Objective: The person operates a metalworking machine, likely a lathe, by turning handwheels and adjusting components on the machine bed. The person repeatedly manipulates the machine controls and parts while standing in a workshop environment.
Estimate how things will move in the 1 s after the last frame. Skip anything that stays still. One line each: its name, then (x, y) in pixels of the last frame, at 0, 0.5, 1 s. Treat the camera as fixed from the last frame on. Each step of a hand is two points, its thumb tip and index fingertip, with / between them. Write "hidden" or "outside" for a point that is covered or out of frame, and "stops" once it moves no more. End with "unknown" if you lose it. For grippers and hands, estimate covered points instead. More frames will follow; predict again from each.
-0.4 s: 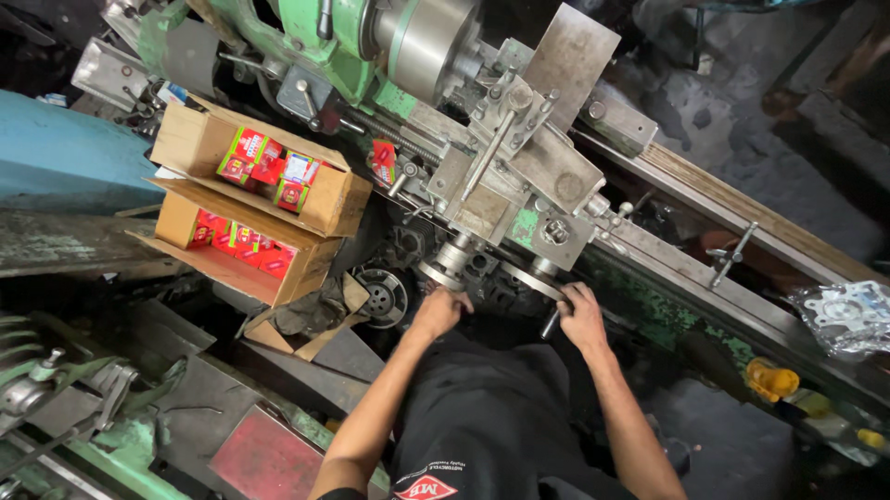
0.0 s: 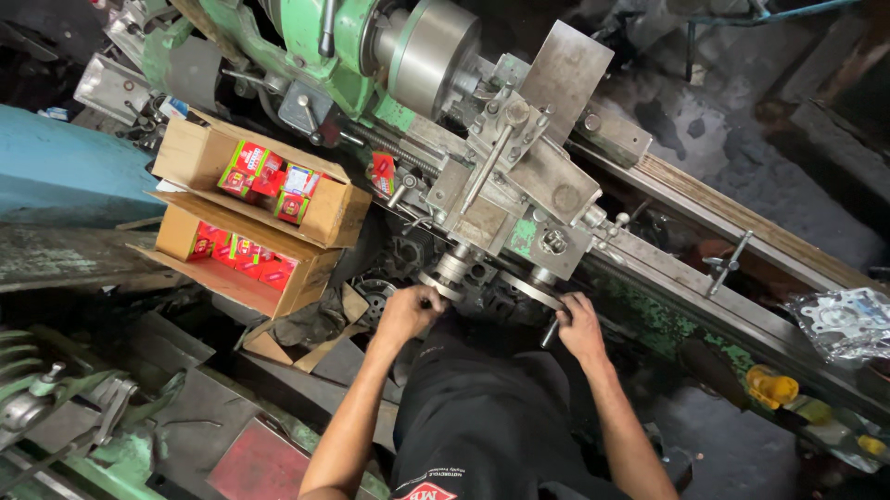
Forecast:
left hand: (442, 309)/(436, 306) (442, 301)/(420, 263) (436, 296)/(427, 265)
right hand: (558, 313)/(560, 297) (533, 315)/(534, 301) (440, 298)/(465, 282)

